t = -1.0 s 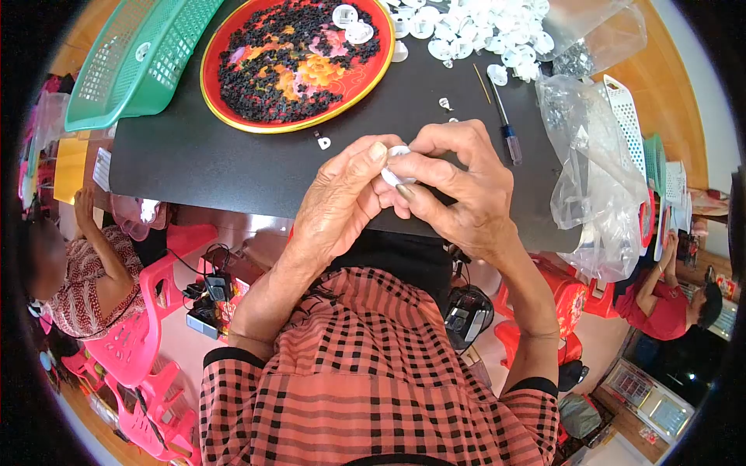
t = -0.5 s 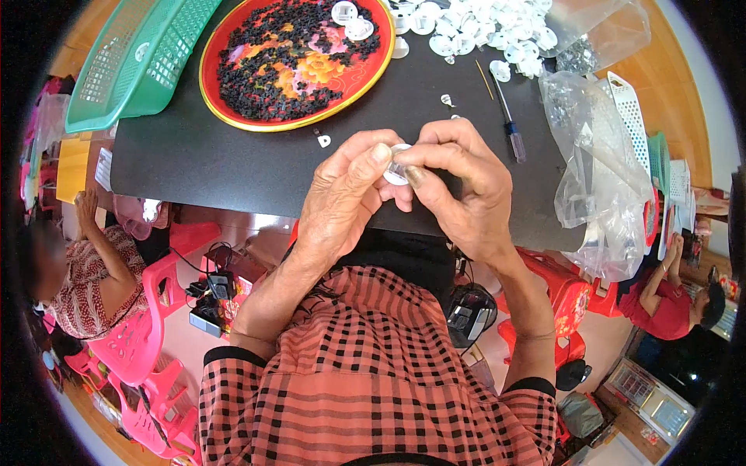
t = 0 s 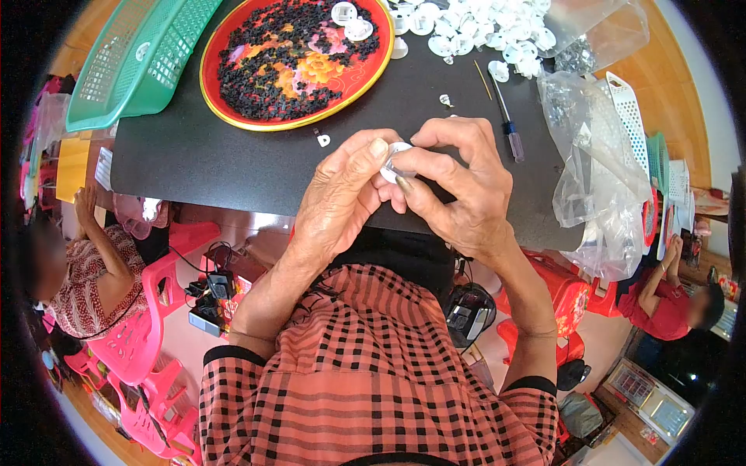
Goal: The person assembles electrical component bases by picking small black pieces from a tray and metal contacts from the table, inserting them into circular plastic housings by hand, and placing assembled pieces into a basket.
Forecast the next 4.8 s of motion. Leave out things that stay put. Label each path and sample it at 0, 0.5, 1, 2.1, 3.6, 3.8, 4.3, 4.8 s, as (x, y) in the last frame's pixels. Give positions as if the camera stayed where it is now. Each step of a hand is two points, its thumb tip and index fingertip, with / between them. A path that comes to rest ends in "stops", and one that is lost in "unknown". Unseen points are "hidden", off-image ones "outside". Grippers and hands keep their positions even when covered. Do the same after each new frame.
left hand: (370, 141)/(399, 141) (374, 140)/(404, 141) (372, 141)/(403, 140) (384, 152)/(413, 148) (392, 160)/(420, 157) stops
right hand: (406, 178)/(405, 158) (433, 148)/(433, 131) (407, 172)/(405, 158) (445, 147)/(436, 125) (309, 56)/(306, 44) (311, 58)/(309, 46) (302, 58)/(312, 53) (311, 41)/(313, 38)

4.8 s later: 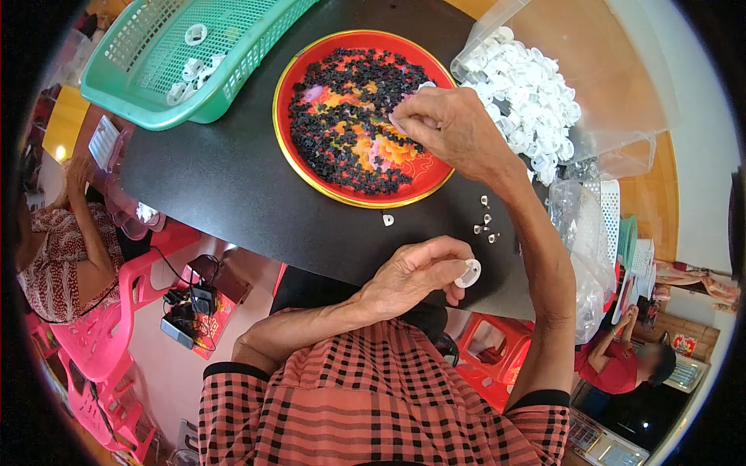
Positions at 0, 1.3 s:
right hand: (405, 123)/(405, 118) (422, 147)/(418, 137)

